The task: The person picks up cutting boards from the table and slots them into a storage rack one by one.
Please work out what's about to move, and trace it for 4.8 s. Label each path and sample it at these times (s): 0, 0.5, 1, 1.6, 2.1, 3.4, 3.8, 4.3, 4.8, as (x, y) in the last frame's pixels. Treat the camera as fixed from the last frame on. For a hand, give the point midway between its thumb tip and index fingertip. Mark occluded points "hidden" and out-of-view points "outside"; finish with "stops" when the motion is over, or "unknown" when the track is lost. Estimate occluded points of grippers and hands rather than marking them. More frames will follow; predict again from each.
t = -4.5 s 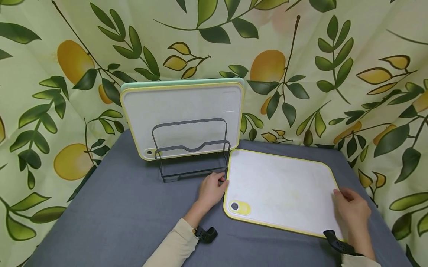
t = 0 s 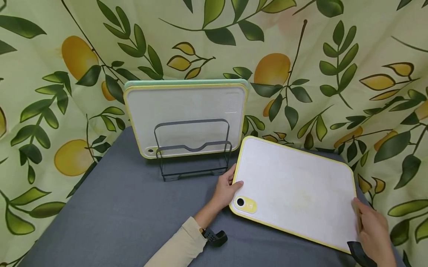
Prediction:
white cutting board with yellow rim: (295, 191) (296, 189) (298, 184) (298, 180) (297, 178) (286, 173) (284, 174) (276, 174) (270, 170)
left hand: (242, 174) (242, 170) (239, 166) (237, 162) (234, 160) (223, 154) (221, 156) (214, 156) (206, 155)

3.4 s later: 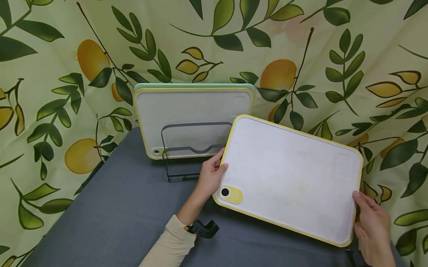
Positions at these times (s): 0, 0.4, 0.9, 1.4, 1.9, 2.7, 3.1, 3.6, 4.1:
white cutting board with yellow rim: (290, 177) (289, 179) (280, 177) (275, 174) (268, 167) (250, 154) (238, 145) (228, 129) (218, 115)
left hand: (228, 157) (226, 159) (220, 158) (212, 157) (201, 156) (182, 150) (169, 141) (157, 129) (145, 118)
right hand: (359, 189) (358, 189) (350, 189) (346, 186) (341, 175) (327, 158) (316, 146) (305, 129) (296, 113)

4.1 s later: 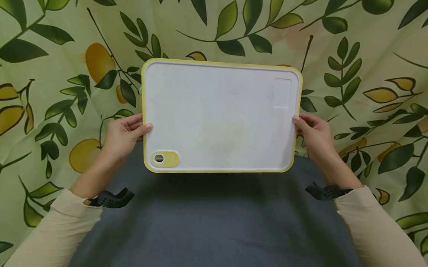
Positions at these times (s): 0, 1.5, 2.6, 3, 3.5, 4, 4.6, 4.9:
white cutting board with yellow rim: (221, 117) (201, 92) (199, 99) (199, 105) (199, 107) (198, 110) (200, 120) (200, 126)
left hand: (150, 119) (131, 96) (134, 103) (136, 108) (134, 108) (133, 112) (136, 123) (137, 129)
right hand: (296, 116) (277, 88) (270, 97) (267, 101) (265, 103) (265, 107) (264, 118) (263, 124)

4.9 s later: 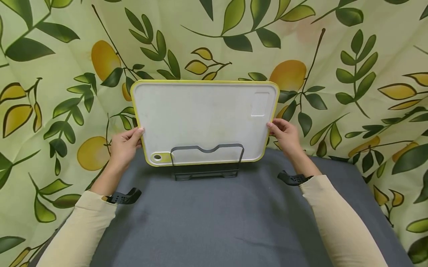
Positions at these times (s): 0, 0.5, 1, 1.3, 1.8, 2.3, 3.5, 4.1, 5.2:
white cutting board with yellow rim: (205, 124) (205, 130) (207, 131) (208, 131) (212, 131) (223, 133) (248, 135) (258, 135) (262, 131)
white cutting board with yellow rim: (201, 155) (201, 155) (201, 155) (201, 155) (212, 89) (224, 91) (250, 93) (263, 93) (266, 90)
mint green cutting board: hidden (205, 85) (205, 85) (205, 85) (212, 86) (224, 87) (250, 89) (262, 90) (264, 87)
dark wire storage rack: (207, 161) (207, 161) (207, 161) (207, 161) (211, 163) (219, 165) (240, 166) (249, 166) (254, 162)
left hand: (142, 127) (144, 134) (144, 134) (144, 134) (149, 132) (160, 131) (183, 130) (193, 129) (200, 125)
right hand: (271, 122) (270, 129) (269, 130) (270, 131) (275, 134) (287, 138) (312, 146) (322, 146) (326, 140)

